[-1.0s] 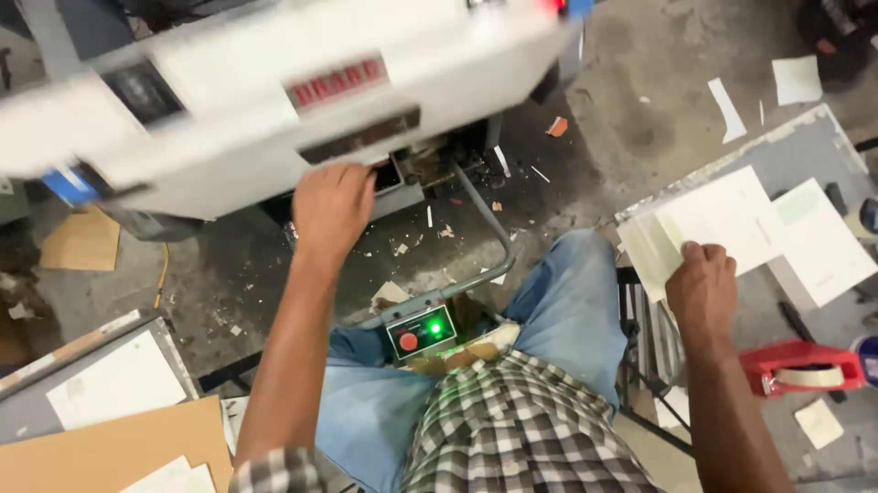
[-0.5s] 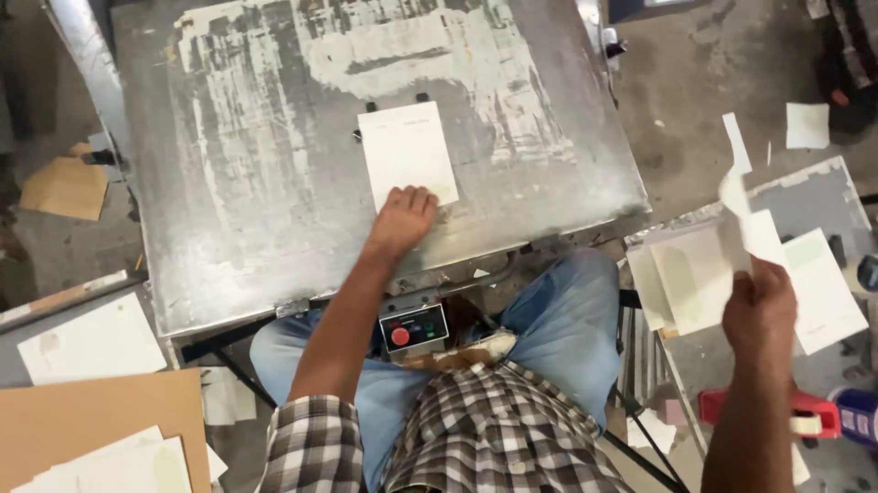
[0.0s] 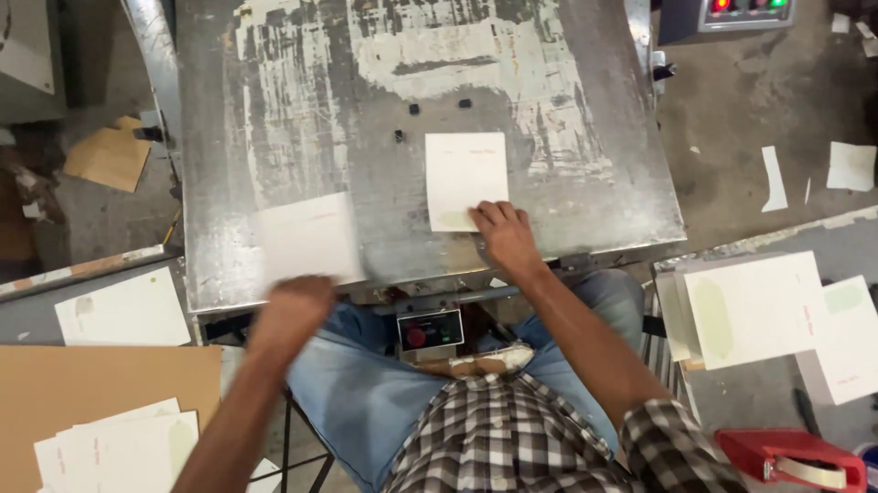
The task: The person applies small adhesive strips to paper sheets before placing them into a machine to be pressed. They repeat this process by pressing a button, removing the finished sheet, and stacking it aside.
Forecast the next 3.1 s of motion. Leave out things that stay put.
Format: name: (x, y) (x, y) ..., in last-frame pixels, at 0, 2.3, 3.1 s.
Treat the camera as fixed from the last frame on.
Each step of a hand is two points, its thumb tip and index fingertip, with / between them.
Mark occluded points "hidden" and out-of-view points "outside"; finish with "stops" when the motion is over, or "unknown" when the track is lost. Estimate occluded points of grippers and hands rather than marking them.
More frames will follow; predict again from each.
white printed paper sheet: (310, 244) hidden (154, 430)
white printed paper sheet: (466, 181) hidden (452, 162)
white printed paper sheet: (755, 310) (783, 307) (795, 294)
left hand: (318, 298)/(319, 294) (246, 380)/(242, 357) (457, 222)/(457, 194)
right hand: (490, 235)/(473, 211) (701, 335)/(708, 317) (768, 336)/(769, 318)

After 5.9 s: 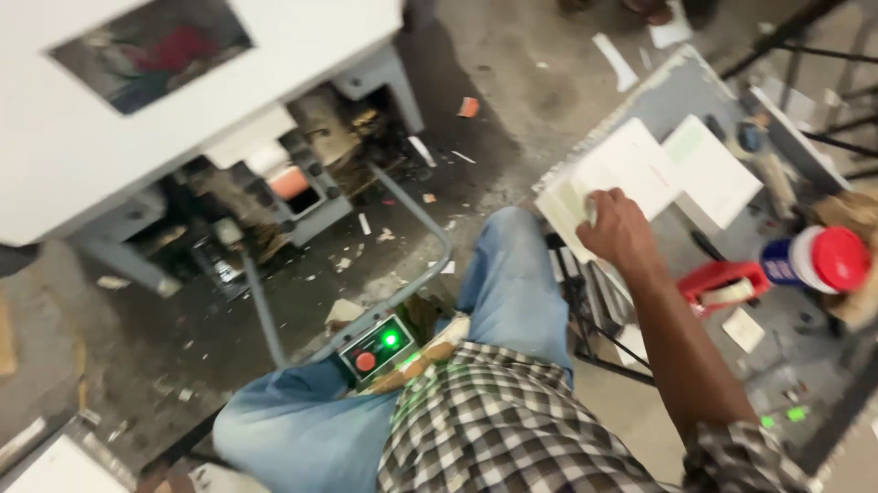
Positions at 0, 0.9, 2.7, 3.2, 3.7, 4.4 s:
white printed paper sheet: hidden (271, 200) hidden hidden hidden outside
white printed paper sheet: (624, 174) (590, 139) hidden hidden hidden (248, 198)
white printed paper sheet: hidden (603, 185) (603, 185) (606, 155) (613, 164) (623, 116)
left hand: (227, 458)/(215, 442) (308, 244)/(306, 228) unknown
right hand: (584, 224)/(590, 199) (604, 183)/(593, 169) (485, 203)/(493, 181) (566, 209)/(577, 178) (574, 215)/(579, 191) (628, 173)/(623, 155)

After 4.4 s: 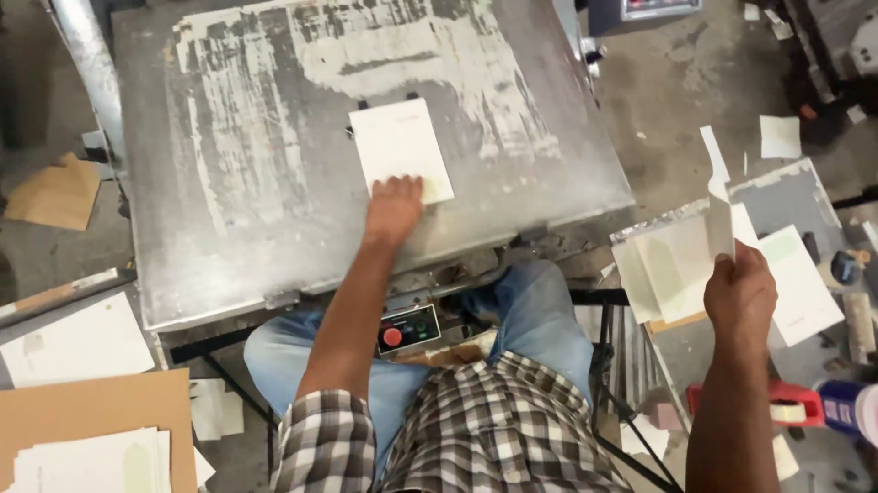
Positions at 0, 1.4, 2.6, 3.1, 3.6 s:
white printed paper sheet: (401, 153) hidden hidden (121, 457) (121, 457)
white printed paper sheet: (720, 212) (410, 144) hidden hidden (394, 161)
white printed paper sheet: (679, 270) (679, 270) (698, 244) (716, 260) (741, 234)
right hand: (724, 258)/(723, 241) (404, 187)/(409, 151) (636, 282)/(652, 262) (684, 297)/(686, 279) (746, 266)/(749, 255)

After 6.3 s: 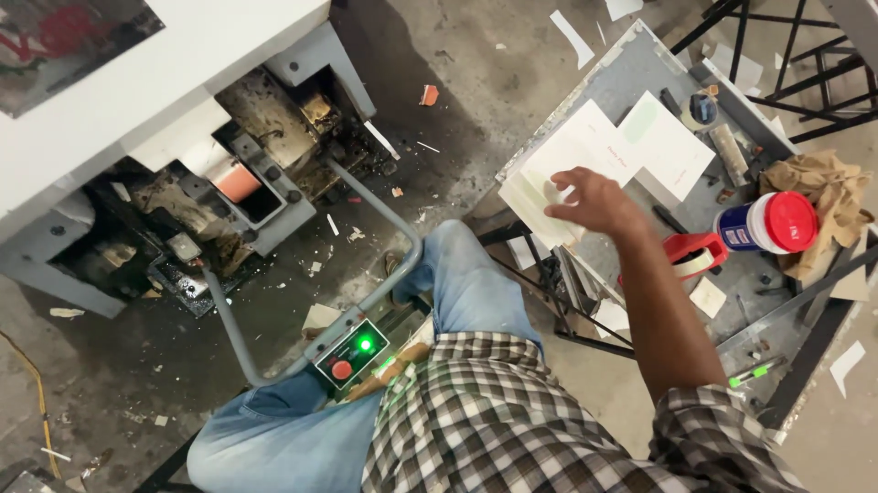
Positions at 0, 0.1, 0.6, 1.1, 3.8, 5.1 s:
white printed paper sheet: hidden hidden (140, 143) (239, 201) hidden outside
white printed paper sheet: (582, 157) (584, 151) (594, 138) (552, 121) hidden (137, 316)
white printed paper sheet: hidden hidden (555, 187) (555, 187) (571, 150) (265, 197)
left hand: (198, 483)/(182, 466) (208, 458)/(193, 441) (239, 219)/(214, 201) (283, 243)/(283, 233) (165, 483)/(148, 467) (194, 357)/(189, 336)
right hand: (549, 212)/(556, 181) (554, 207)/(554, 181) (599, 182)/(593, 167) (565, 143)/(552, 132) (545, 207)/(554, 179) (330, 225)/(299, 214)

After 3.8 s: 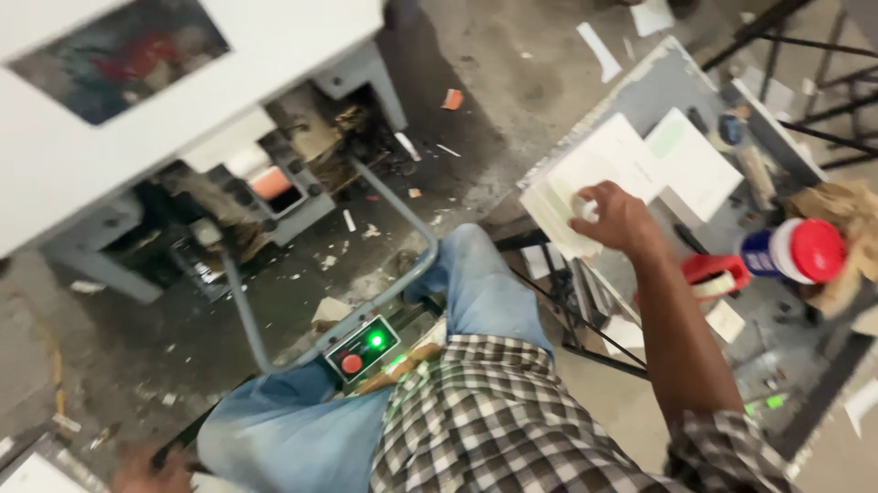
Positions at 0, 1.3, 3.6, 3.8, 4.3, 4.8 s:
white printed paper sheet: hidden (175, 304) hidden hidden outside outside
white printed paper sheet: (604, 171) (296, 199) hidden hidden (248, 178) (191, 264)
white printed paper sheet: hidden (581, 181) (595, 149) (611, 148) (616, 128) (298, 183)
left hand: (178, 473)/(164, 455) (222, 348)/(220, 327) (194, 444)/(183, 426) (237, 293)/(223, 276) (311, 222)/(287, 199) (250, 308)/(251, 291)
right hand: (573, 226)/(583, 198) (362, 229)/(332, 215) (566, 201)/(577, 174) (593, 198)/(589, 178) (629, 167)/(625, 147) (363, 216)/(333, 202)

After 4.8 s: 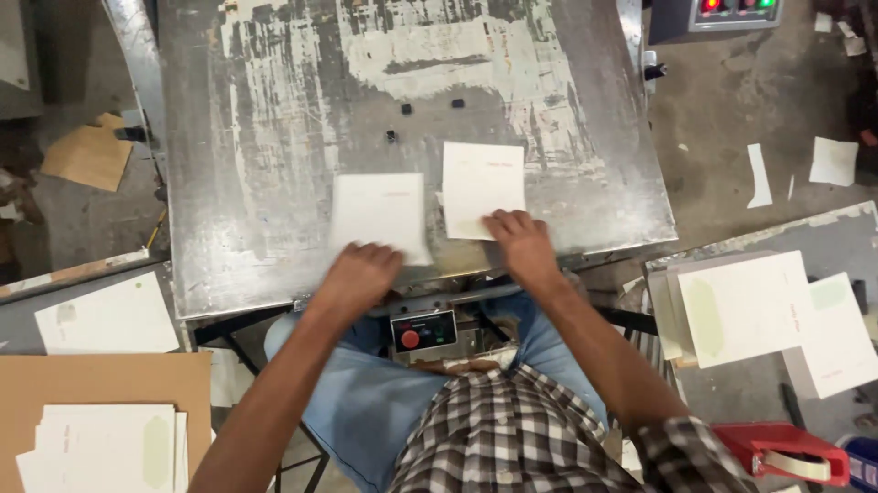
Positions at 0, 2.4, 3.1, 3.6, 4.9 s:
white printed paper sheet: (380, 218) hidden (108, 433) (108, 433) hidden
white printed paper sheet: (483, 190) hidden (441, 146) (391, 205) hidden
white printed paper sheet: (746, 308) (756, 286) (791, 298) (476, 180) hidden
right hand: (508, 243)/(489, 218) (681, 322)/(697, 298) (797, 332)/(800, 319) (512, 232)/(489, 206) (578, 245)/(591, 228)

